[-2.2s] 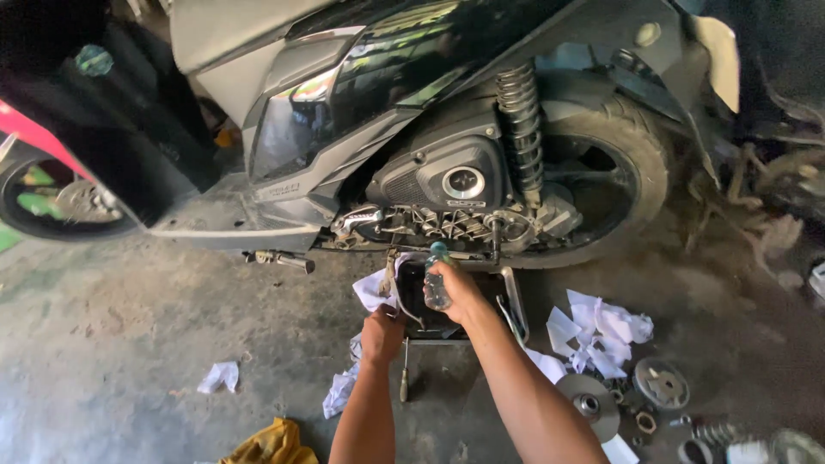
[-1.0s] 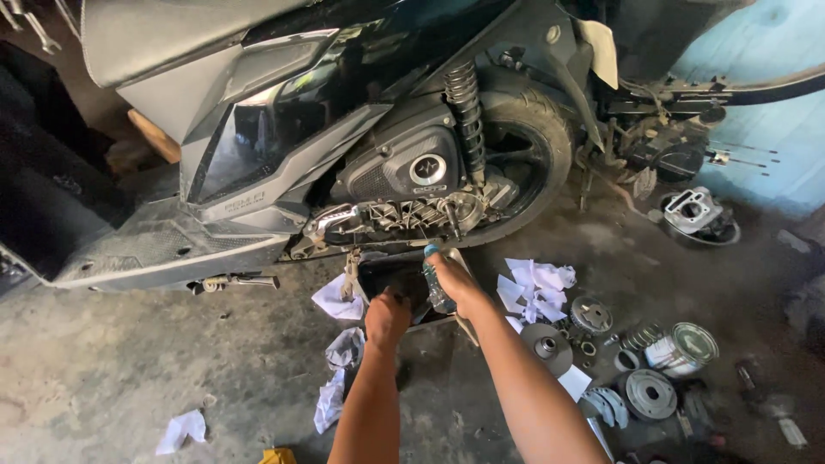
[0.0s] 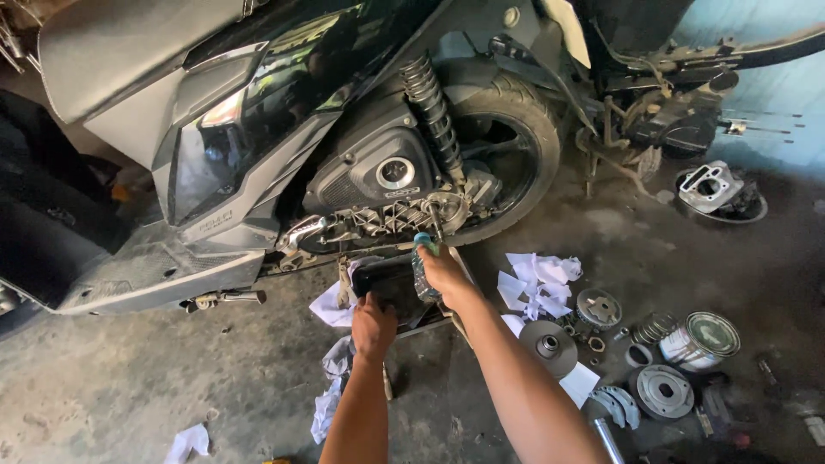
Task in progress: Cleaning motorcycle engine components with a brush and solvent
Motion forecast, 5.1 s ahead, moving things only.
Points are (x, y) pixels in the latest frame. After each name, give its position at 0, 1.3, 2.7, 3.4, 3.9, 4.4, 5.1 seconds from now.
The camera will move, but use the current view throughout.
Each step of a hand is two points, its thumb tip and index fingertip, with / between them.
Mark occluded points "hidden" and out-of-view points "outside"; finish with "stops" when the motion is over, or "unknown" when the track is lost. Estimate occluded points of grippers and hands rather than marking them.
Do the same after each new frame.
clear plastic squirt bottle with blue cap: (425, 268) (438, 260) (434, 269) (437, 266) (440, 264) (444, 266) (452, 260)
right hand: (417, 244)/(426, 253) (424, 235)/(429, 253) (409, 249)/(428, 257) (413, 244)/(438, 251) (428, 247)/(437, 256) (430, 249)/(438, 256) (446, 246)/(452, 255)

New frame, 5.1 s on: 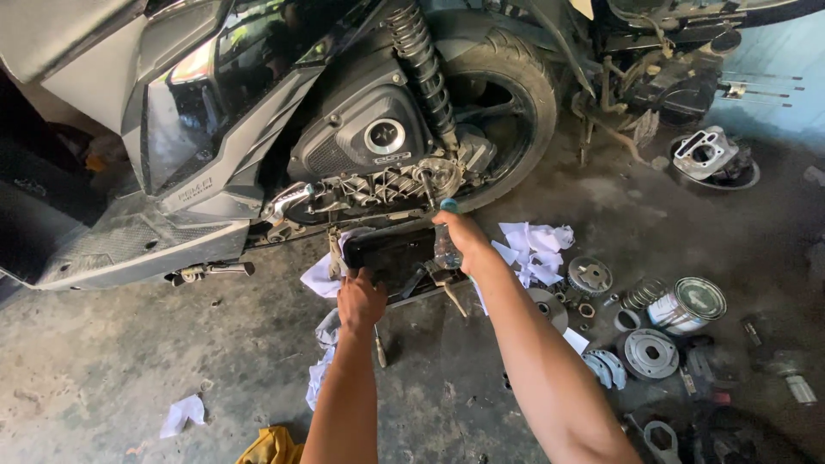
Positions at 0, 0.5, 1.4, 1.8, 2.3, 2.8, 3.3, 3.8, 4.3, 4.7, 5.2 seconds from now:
clear plastic squirt bottle with blue cap: (446, 236) (438, 226) (453, 236) (456, 230) (427, 231) (435, 232) (429, 230) (431, 228) (455, 233) (466, 242) (454, 246)
right hand: (440, 221)/(446, 230) (426, 210)/(429, 219) (445, 216)/(448, 229) (446, 211)/(449, 221) (412, 217)/(425, 217) (427, 211)/(433, 221) (426, 207)/(431, 217) (427, 205)/(432, 216) (446, 213)/(454, 225) (451, 220)/(462, 226) (438, 230)/(452, 234)

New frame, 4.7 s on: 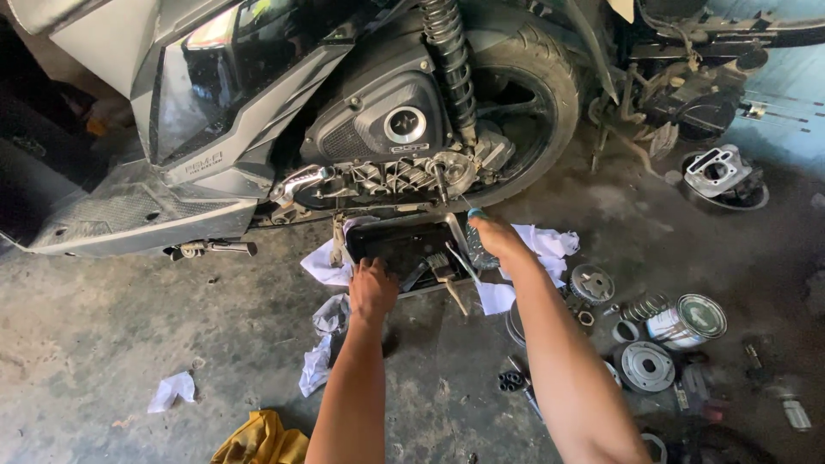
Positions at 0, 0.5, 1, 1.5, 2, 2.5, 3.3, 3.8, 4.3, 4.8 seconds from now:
clear plastic squirt bottle with blue cap: (481, 241) (471, 244) (471, 245) (456, 246) (448, 235) (447, 227) (430, 242) (427, 243) (426, 241) (424, 232)
right hand: (469, 218)/(477, 225) (457, 227)/(468, 232) (460, 223)/(474, 226) (439, 227)/(451, 236) (438, 212)/(445, 223) (438, 203)/(445, 213) (413, 220)/(429, 226) (411, 222)/(426, 227) (412, 222)/(425, 225) (408, 205)/(420, 220)

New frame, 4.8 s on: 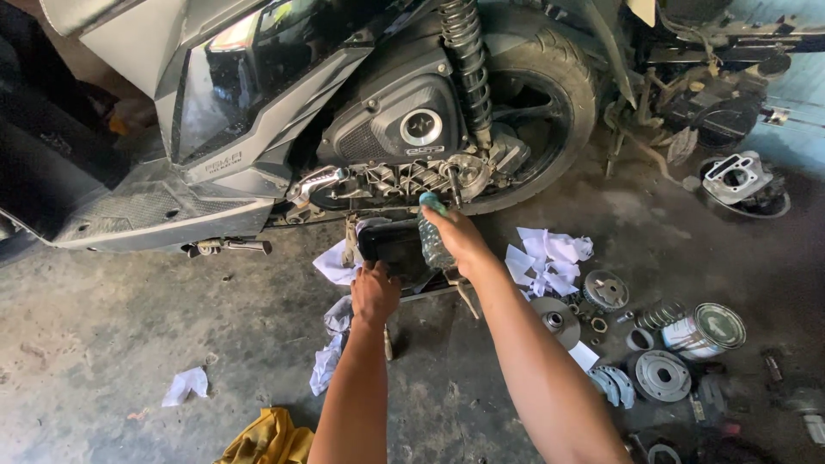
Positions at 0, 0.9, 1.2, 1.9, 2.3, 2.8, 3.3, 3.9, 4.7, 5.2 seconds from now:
clear plastic squirt bottle with blue cap: (434, 232) (433, 240) (427, 248) (417, 253) (414, 257) (419, 262) (421, 259) (426, 255) (429, 259) (432, 260)
right hand: (419, 204)/(430, 219) (424, 215)/(432, 224) (422, 229)/(426, 241) (400, 233)/(409, 241) (400, 238)/(409, 249) (401, 247)/(414, 254) (402, 243)/(411, 248) (412, 237)/(423, 243) (412, 243)/(428, 245) (412, 246)/(433, 247)

